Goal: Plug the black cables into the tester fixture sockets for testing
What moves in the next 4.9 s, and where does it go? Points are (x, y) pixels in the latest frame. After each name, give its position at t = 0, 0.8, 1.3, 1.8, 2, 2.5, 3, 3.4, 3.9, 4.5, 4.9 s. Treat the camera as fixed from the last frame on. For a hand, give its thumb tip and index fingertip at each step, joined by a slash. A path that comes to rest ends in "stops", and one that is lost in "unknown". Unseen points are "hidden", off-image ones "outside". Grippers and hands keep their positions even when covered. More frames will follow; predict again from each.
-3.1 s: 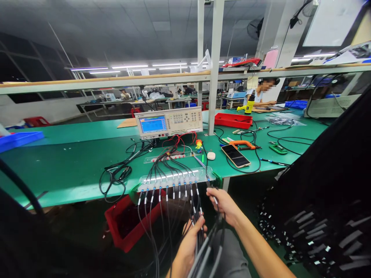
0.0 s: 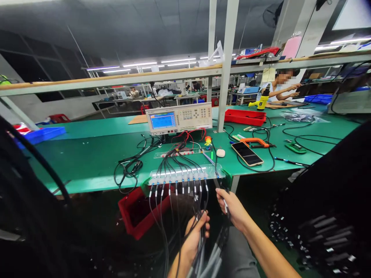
right hand: (216, 187)/(219, 197) (218, 190)/(217, 196) (218, 180)/(221, 189) (217, 178)/(220, 186) (219, 176)/(216, 181) (217, 174)/(214, 180) (216, 180)/(216, 187) (221, 188)/(220, 195) (220, 181)/(216, 185) (218, 176)/(216, 181) (219, 176)/(215, 181)

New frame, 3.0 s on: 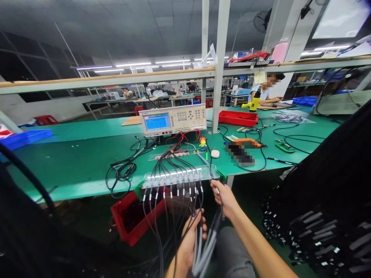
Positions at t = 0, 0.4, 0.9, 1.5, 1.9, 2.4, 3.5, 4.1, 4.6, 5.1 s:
left hand: (201, 212)/(203, 212) (211, 221)/(211, 222) (205, 216)/(207, 215) (201, 211)/(205, 213) (204, 218)/(205, 211) (201, 215)/(206, 214) (209, 219)/(211, 217) (201, 214)/(202, 211) (202, 216)/(203, 209) (201, 216)/(204, 212)
right hand: (211, 181)/(212, 188) (217, 189)/(216, 196) (215, 182)/(212, 185) (213, 177)/(211, 182) (215, 177)/(211, 181) (213, 175)/(210, 181) (207, 192)/(211, 200) (214, 179)/(211, 182) (214, 178)/(211, 181) (213, 176)/(211, 181)

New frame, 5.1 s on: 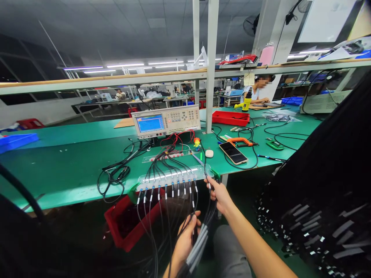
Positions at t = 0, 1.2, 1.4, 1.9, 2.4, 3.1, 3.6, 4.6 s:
bunch of black cables with grey sleeves: (200, 241) (200, 244) (200, 242) (201, 240) (200, 238) (200, 238) (201, 236) (208, 259)
right hand: (207, 176)/(205, 181) (208, 185)/(205, 189) (208, 180)/(205, 183) (207, 180)/(204, 182) (208, 179)/(205, 181) (207, 177)/(206, 180) (206, 178)/(204, 182) (205, 214)/(208, 221)

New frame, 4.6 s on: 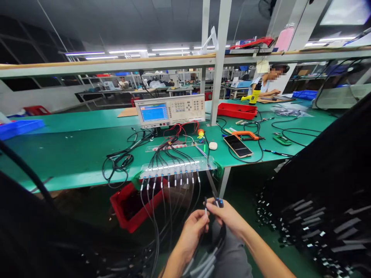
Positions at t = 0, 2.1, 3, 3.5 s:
bunch of black cables with grey sleeves: (208, 243) (195, 222) (173, 222) (144, 241)
left hand: (208, 214)/(209, 216) (140, 207)/(151, 204) (138, 195)/(146, 210) (143, 225)/(154, 234)
right hand: (206, 203)/(209, 209) (209, 171)/(207, 174) (198, 202)/(200, 209) (196, 215)/(198, 214)

